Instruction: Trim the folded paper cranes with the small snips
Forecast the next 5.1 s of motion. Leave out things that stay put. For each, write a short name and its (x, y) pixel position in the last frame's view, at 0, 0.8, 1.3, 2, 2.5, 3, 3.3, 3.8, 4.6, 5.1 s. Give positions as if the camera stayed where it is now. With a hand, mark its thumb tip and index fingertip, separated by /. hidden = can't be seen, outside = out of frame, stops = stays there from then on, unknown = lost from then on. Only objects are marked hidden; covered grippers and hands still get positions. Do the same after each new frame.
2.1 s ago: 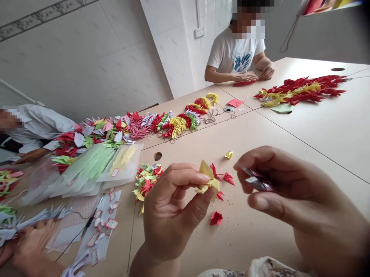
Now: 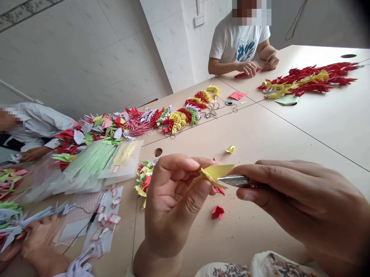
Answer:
small metal thread snips: (238, 182) (243, 178) (252, 179) (257, 188) (252, 185) (266, 189) (243, 185) (241, 186) stops
yellow paper crane: (215, 175) (218, 172) (217, 173) (210, 176) (212, 173) (212, 173) (212, 178) (215, 180) (217, 184) (217, 184)
left hand: (213, 177)/(200, 170) (212, 180)/(209, 177) (206, 177)/(207, 175) (219, 178)/(204, 171) (215, 174)/(203, 166) (209, 166)/(193, 166) (211, 168)/(199, 178) (215, 170)/(218, 178) (215, 172)/(221, 181) (218, 172)/(226, 178)
right hand: (235, 187)/(226, 197) (234, 180)/(220, 171) (239, 180)/(225, 165) (241, 226)/(232, 180) (245, 206)/(223, 183) (258, 216)/(238, 170) (246, 192)/(224, 182) (235, 223)/(228, 180) (250, 192)/(226, 182) (250, 196)/(226, 185)

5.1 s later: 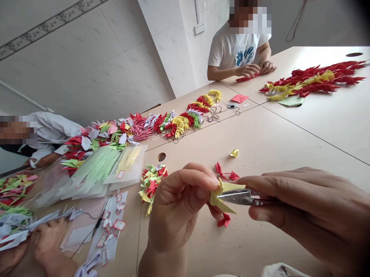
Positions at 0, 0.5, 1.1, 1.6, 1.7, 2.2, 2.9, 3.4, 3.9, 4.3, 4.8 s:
small metal thread snips: (246, 197) (247, 197) (248, 194) (247, 198) (247, 198) (248, 197) (268, 165) (252, 192) (247, 192) (252, 185) (248, 194)
yellow paper crane: (219, 194) (221, 195) (220, 189) (222, 194) (221, 194) (221, 193) (205, 173) (215, 184) (220, 187) (221, 184) (210, 174)
left hand: (221, 182)/(228, 188) (226, 182)/(234, 190) (221, 182)/(221, 182) (215, 185)/(222, 190) (216, 185)/(221, 191) (217, 184)/(219, 190) (217, 184)/(194, 176) (225, 186)/(209, 178) (236, 205)/(216, 188) (221, 185)/(218, 181) (232, 190)/(200, 193)
right hand: (255, 205)/(230, 193) (248, 200)/(232, 201) (249, 197)/(235, 200) (247, 198)/(244, 212) (245, 197)/(236, 208) (247, 204)/(235, 210) (255, 171)/(252, 182) (253, 196)/(245, 201) (251, 192)/(244, 202) (259, 188)/(255, 195) (252, 214)/(235, 199)

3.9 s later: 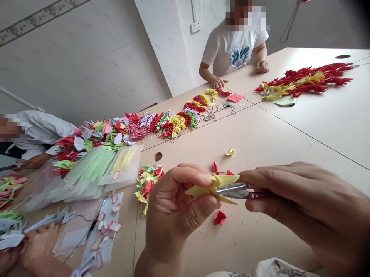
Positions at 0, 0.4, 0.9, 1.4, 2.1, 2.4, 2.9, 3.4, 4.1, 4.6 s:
small metal thread snips: (242, 190) (247, 183) (243, 192) (240, 191) stops
yellow paper crane: (215, 185) (216, 183) (205, 173) (206, 175) (207, 176) (208, 176) (207, 176) (205, 175) (207, 183) (205, 182)
left hand: (231, 203)/(210, 187) (216, 184)/(213, 179) (227, 188)/(195, 192) (219, 186)/(203, 200) (221, 188)/(200, 200) (224, 191)/(199, 199) (219, 187)/(199, 199) (215, 183)/(194, 188) (201, 188)/(202, 189) (201, 185)/(200, 191)
right hand: (246, 190)/(239, 200) (253, 186)/(249, 193) (246, 211)/(231, 197) (244, 204)/(231, 198) (244, 203)/(234, 204) (239, 202)/(229, 202) (246, 204)/(237, 204) (249, 206)/(238, 206) (239, 205)/(234, 200) (252, 255)/(245, 211)

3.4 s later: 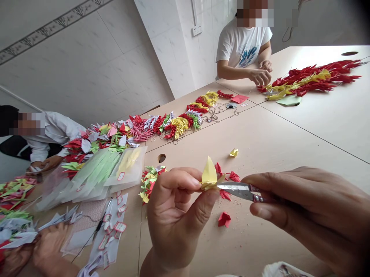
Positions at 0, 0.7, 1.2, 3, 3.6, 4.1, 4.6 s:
small metal thread snips: (246, 192) (242, 192) (244, 193) (234, 160) (237, 155) (236, 155) (234, 155)
yellow paper crane: (209, 175) (212, 183) (210, 182) hidden hidden (175, 177) (180, 164)
left hand: (219, 183)/(199, 188) (205, 188)/(206, 189) (205, 185)/(204, 191) (169, 188)/(173, 188) (160, 188)/(153, 186) (177, 182)/(170, 176) (219, 185)/(213, 177)
right hand: (253, 206)/(243, 206) (243, 205)/(238, 201) (258, 255)/(249, 211) (226, 167)/(227, 159) (233, 165)/(232, 159) unknown

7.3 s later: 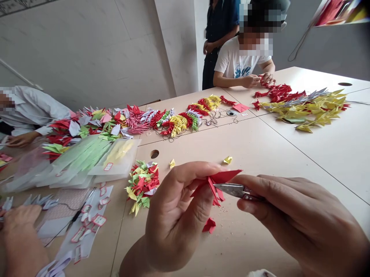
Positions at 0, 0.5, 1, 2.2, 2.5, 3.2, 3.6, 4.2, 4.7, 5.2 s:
small metal thread snips: (240, 192) (240, 193) (241, 194) (239, 195) (239, 196) (241, 193) (241, 195) (242, 196) (247, 190) (249, 218)
red paper crane: (214, 182) (212, 182) (212, 183) (212, 185) (212, 185) (213, 186) (212, 185) (214, 186) (213, 182) (217, 175)
left hand: (207, 185)/(217, 168) (212, 189)/(214, 172) (205, 183)/(208, 169) (213, 185)/(213, 174) (212, 185)/(213, 173) (208, 186)/(208, 170) (206, 185)/(207, 170) (209, 189)/(212, 158) (211, 183)/(214, 172) (215, 190)/(208, 174)
right hand: (242, 198)/(222, 187) (238, 200)/(225, 183) (238, 201)/(224, 182) (246, 205)/(227, 181) (235, 233)/(232, 195) (248, 199)/(231, 183) (248, 203)/(232, 183) (248, 200)/(228, 181) (250, 192)/(230, 180) (240, 239)/(234, 194)

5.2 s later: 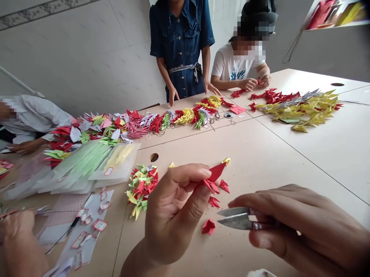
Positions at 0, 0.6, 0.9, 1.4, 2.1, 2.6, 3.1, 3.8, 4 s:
small metal thread snips: (247, 219) (238, 193) (242, 195) (242, 202) (237, 199) (237, 197) (240, 198) (244, 202) (245, 202)
red paper crane: (213, 177) (211, 180) (215, 189) (212, 192) (210, 189) (209, 188) (215, 190) (217, 195) (217, 196)
left hand: (213, 191)/(206, 176) (214, 191)/(210, 182) (218, 206)/(211, 189) (209, 201)/(205, 187) (212, 210)/(199, 192) (216, 209)/(197, 194) (222, 209)/(208, 193) (226, 215)/(220, 189) (226, 216)/(221, 190)
right hand: (239, 239)/(233, 195) (242, 204)/(224, 188) (239, 232)/(233, 193) (246, 220)/(227, 186) (238, 209)/(222, 197) (243, 206)/(223, 190) (242, 206)/(225, 186) (248, 206)/(229, 197) (249, 209)/(229, 188)

